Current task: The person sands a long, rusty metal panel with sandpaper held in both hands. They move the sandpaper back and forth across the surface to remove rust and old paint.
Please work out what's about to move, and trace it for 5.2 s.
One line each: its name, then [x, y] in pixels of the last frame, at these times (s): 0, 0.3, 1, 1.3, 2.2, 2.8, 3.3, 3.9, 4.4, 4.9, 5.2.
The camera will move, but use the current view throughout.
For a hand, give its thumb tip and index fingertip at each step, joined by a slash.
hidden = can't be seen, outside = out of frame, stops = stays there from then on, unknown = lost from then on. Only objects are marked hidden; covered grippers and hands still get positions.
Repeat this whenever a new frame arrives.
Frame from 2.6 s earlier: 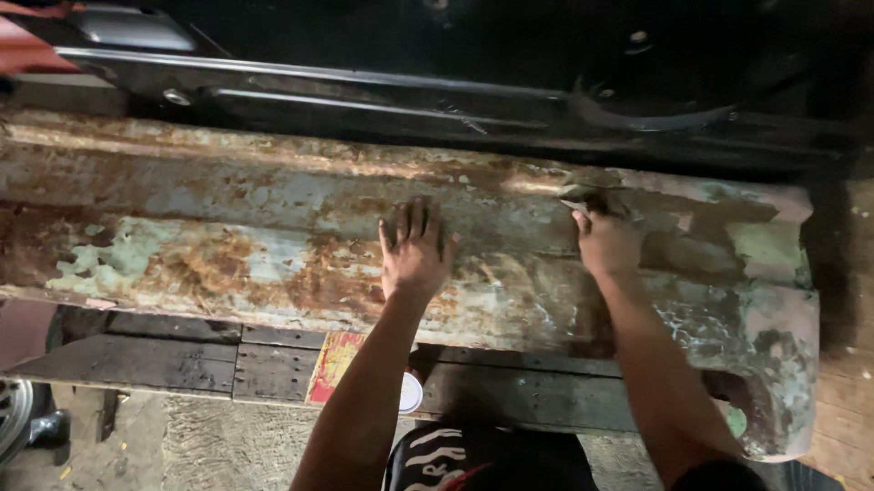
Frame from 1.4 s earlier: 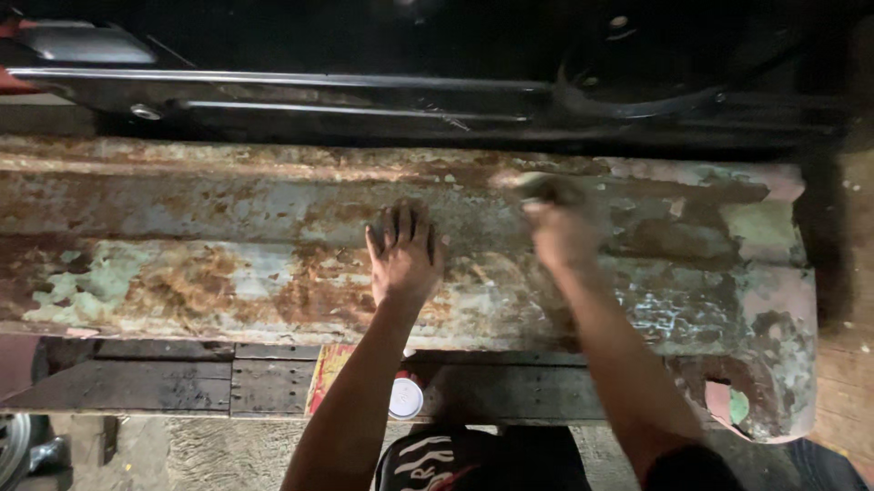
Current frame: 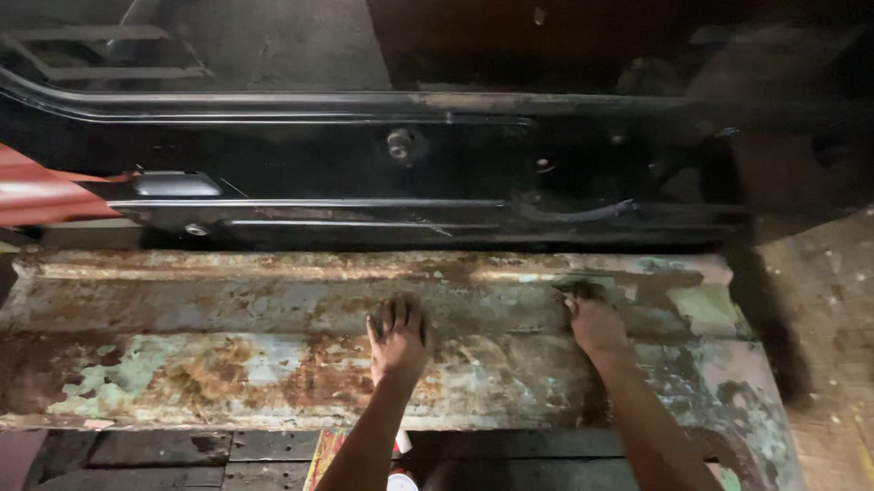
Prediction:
folded gray-green sandpaper: [582, 291] [505, 278] [546, 277] [526, 276] [563, 273] [549, 272] [568, 273] [587, 265] [538, 261] stops
right hand: [568, 300]/[568, 300] [505, 299]/[501, 293] [544, 298]/[537, 289] [516, 292]/[506, 281] [555, 281]/[561, 289] [543, 296]/[535, 289] [554, 285]/[555, 290] [568, 278]/[555, 255] [510, 276]/[539, 277] stops

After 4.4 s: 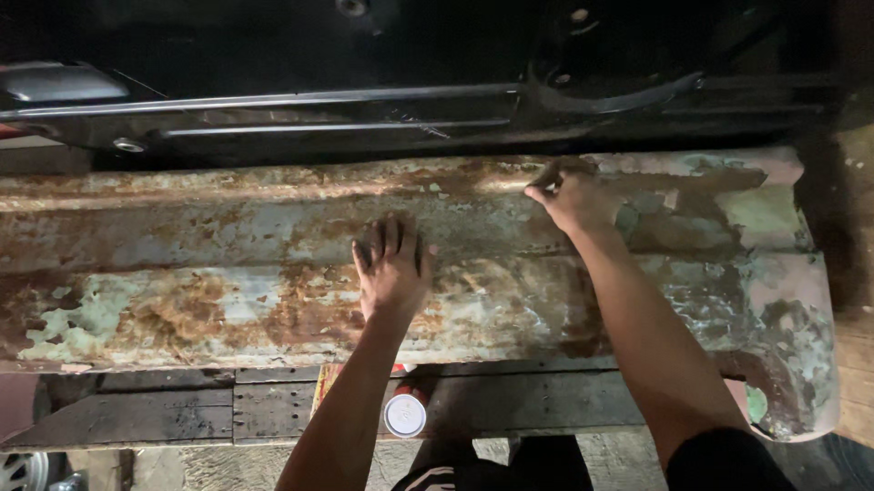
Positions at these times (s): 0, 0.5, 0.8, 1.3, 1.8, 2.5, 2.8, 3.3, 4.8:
folded gray-green sandpaper: [560, 176] [563, 179] [562, 183] [581, 208] [598, 166] [529, 163] [569, 160] [521, 164] [532, 160]
left hand: [431, 249]/[407, 215] [431, 248]/[404, 215] [431, 249]/[406, 215] [432, 247]/[408, 213] [420, 233]/[393, 193] [411, 210]/[389, 170] [405, 211]/[388, 168] [399, 210]/[383, 171] [397, 209]/[383, 173]
right hand: [526, 194]/[559, 195] [534, 187]/[560, 184] [531, 191]/[557, 191] [557, 228]/[580, 198] [590, 199]/[595, 193] [519, 179]/[518, 177] [536, 178]/[533, 172] [505, 184]/[508, 188] [501, 177]/[506, 169]

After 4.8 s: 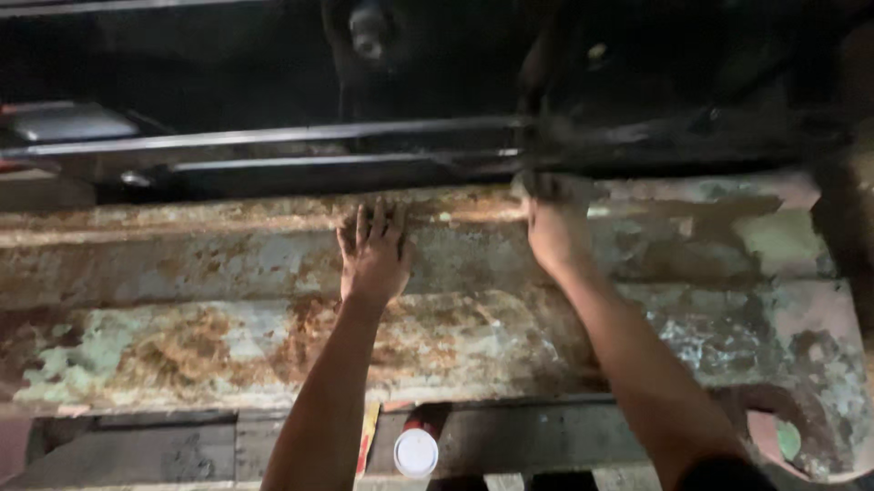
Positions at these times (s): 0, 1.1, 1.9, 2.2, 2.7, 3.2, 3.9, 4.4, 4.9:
folded gray-green sandpaper: [549, 190] [564, 201] [553, 282] [585, 291] [603, 285] [671, 298] [565, 339] [606, 350] [523, 339]
left hand: [411, 242]/[397, 205] [413, 236]/[400, 201] [410, 239]/[399, 202] [424, 277]/[414, 246] [432, 321]/[421, 280] [433, 327]/[424, 284] [434, 325]/[425, 285] [435, 322]/[428, 279] [433, 315]/[423, 276]
right hand: [516, 208]/[521, 199] [541, 211]/[541, 206] [540, 300]/[547, 303] [562, 314]/[560, 311] [588, 329]/[586, 317] [631, 308]/[639, 301] [549, 380]/[547, 357] [592, 382]/[590, 349] [519, 376]/[513, 344]

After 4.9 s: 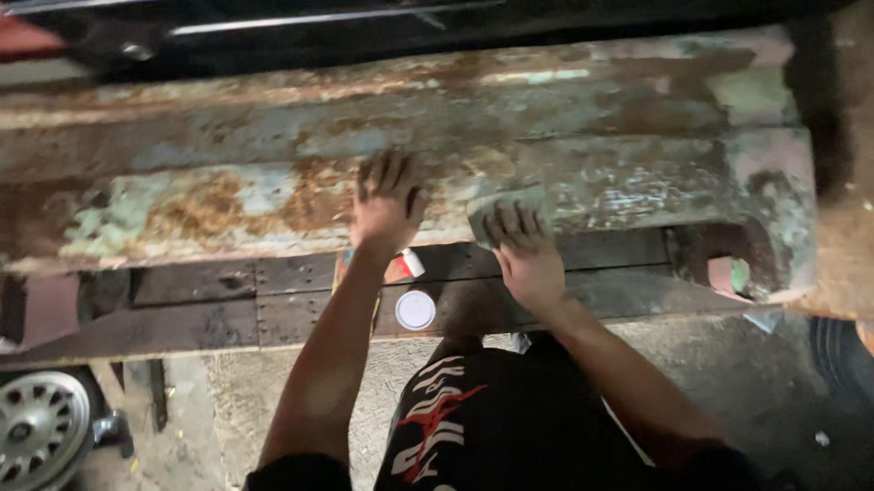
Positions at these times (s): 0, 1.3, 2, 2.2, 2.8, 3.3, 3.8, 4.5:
folded gray-green sandpaper: [504, 217] [451, 190] [440, 153] [454, 208] [448, 170] [443, 157] [462, 163] [464, 186]
left hand: [421, 195]/[412, 158] [359, 189]/[336, 159] [358, 194]/[336, 160] [360, 194]/[335, 158] [362, 197]/[340, 160] [367, 197]/[345, 160] [369, 197]/[353, 163] [380, 190]/[357, 154]
right hand: [499, 251]/[495, 222] [437, 210]/[438, 173] [426, 174]/[428, 138] [443, 237]/[438, 203] [446, 202]/[438, 168] [435, 173]/[444, 172] [447, 181]/[458, 185] [448, 205]/[451, 183]

